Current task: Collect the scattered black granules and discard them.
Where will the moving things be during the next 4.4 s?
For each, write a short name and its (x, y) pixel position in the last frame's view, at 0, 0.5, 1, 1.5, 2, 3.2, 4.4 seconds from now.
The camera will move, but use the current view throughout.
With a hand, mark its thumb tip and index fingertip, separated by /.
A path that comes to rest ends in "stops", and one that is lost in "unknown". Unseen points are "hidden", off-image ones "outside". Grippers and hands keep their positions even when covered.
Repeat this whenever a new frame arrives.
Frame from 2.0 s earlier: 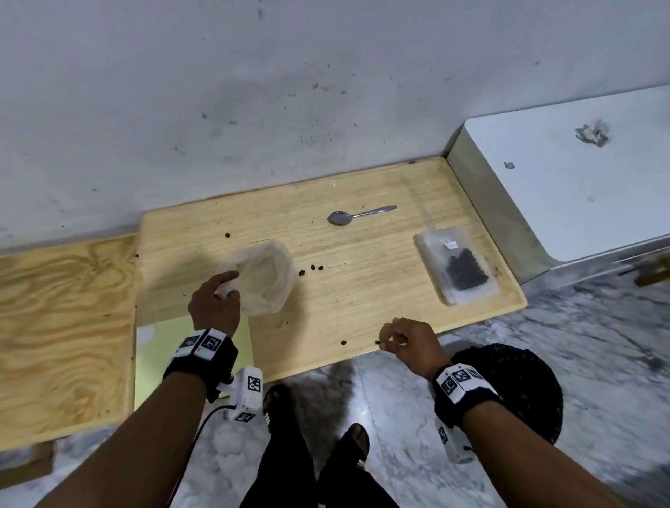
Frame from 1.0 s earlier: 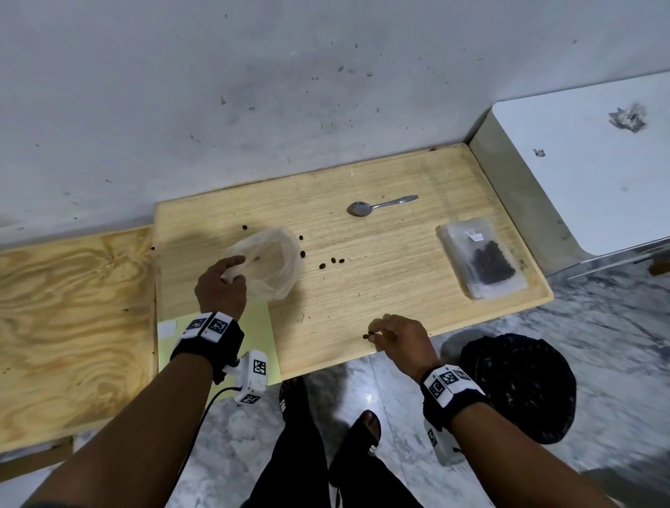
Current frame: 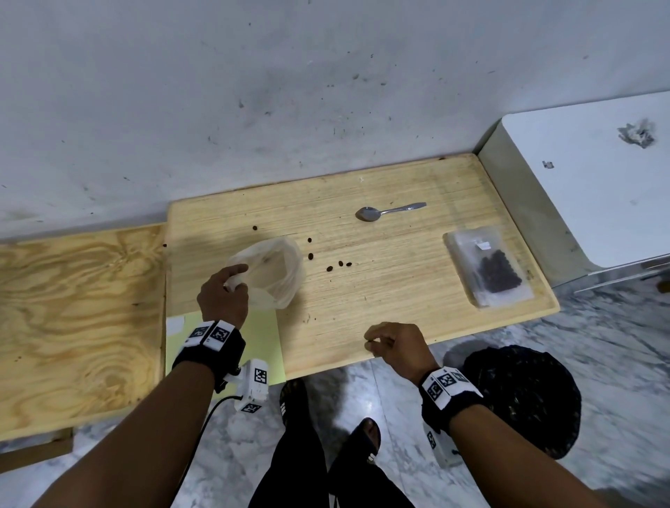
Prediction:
translucent plastic bag: (267, 272) (251, 252) (239, 227) (249, 229) (248, 225) (233, 225) (232, 229)
left hand: (240, 285)/(247, 267) (225, 261)/(231, 242) (212, 234)/(220, 217) (225, 239)/(229, 224) (225, 236)/(227, 219) (208, 236)/(212, 218) (207, 240)/(211, 222)
right hand: (368, 348)/(368, 342) (381, 292)/(380, 296) (343, 266)/(345, 259) (349, 262)/(348, 264) (367, 249)/(362, 253) (343, 261)/(340, 263) (330, 265)/(329, 270)

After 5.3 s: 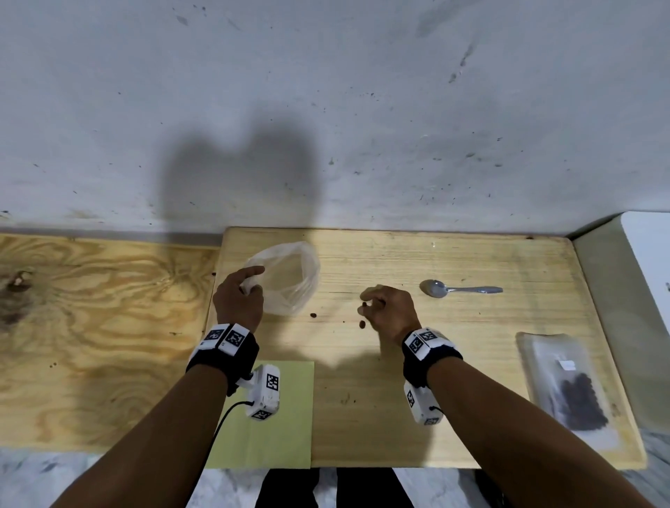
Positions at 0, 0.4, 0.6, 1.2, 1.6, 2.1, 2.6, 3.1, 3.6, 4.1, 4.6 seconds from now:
translucent plastic bag: (283, 278) (282, 277) (283, 277) (270, 286) (261, 282) (242, 271) (243, 274) (242, 274) (237, 272) (235, 271) (257, 283)
left hand: (254, 285)/(262, 267) (252, 286)/(261, 267) (252, 285)/(262, 266) (239, 295)/(250, 276) (230, 290)/(239, 271) (210, 280)/(219, 262) (213, 283)/(221, 264) (212, 284)/(221, 265) (208, 282)/(216, 264) (206, 281)/(213, 264) (223, 291)/(234, 273)
right hand: (362, 312)/(362, 302) (371, 291)/(365, 298) (389, 290)/(387, 295) (357, 332)/(362, 322) (360, 302)/(356, 306) (325, 309)/(321, 313) (312, 320)/(315, 322) (339, 287)/(334, 290) (301, 283)/(306, 272) (318, 268)/(309, 276) (339, 271)/(327, 287)

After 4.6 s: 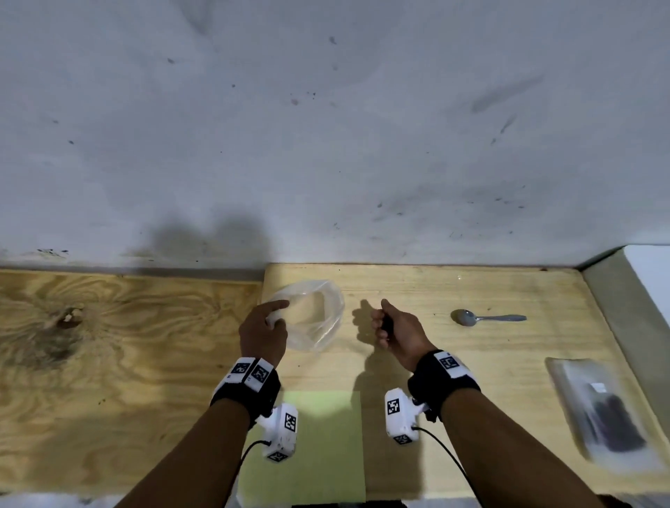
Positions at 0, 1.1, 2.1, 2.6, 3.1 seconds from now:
translucent plastic bag: (309, 314) outside outside outside outside
left hand: (278, 322)/(288, 305) outside outside outside outside
right hand: (383, 302)/(374, 317) outside outside outside outside

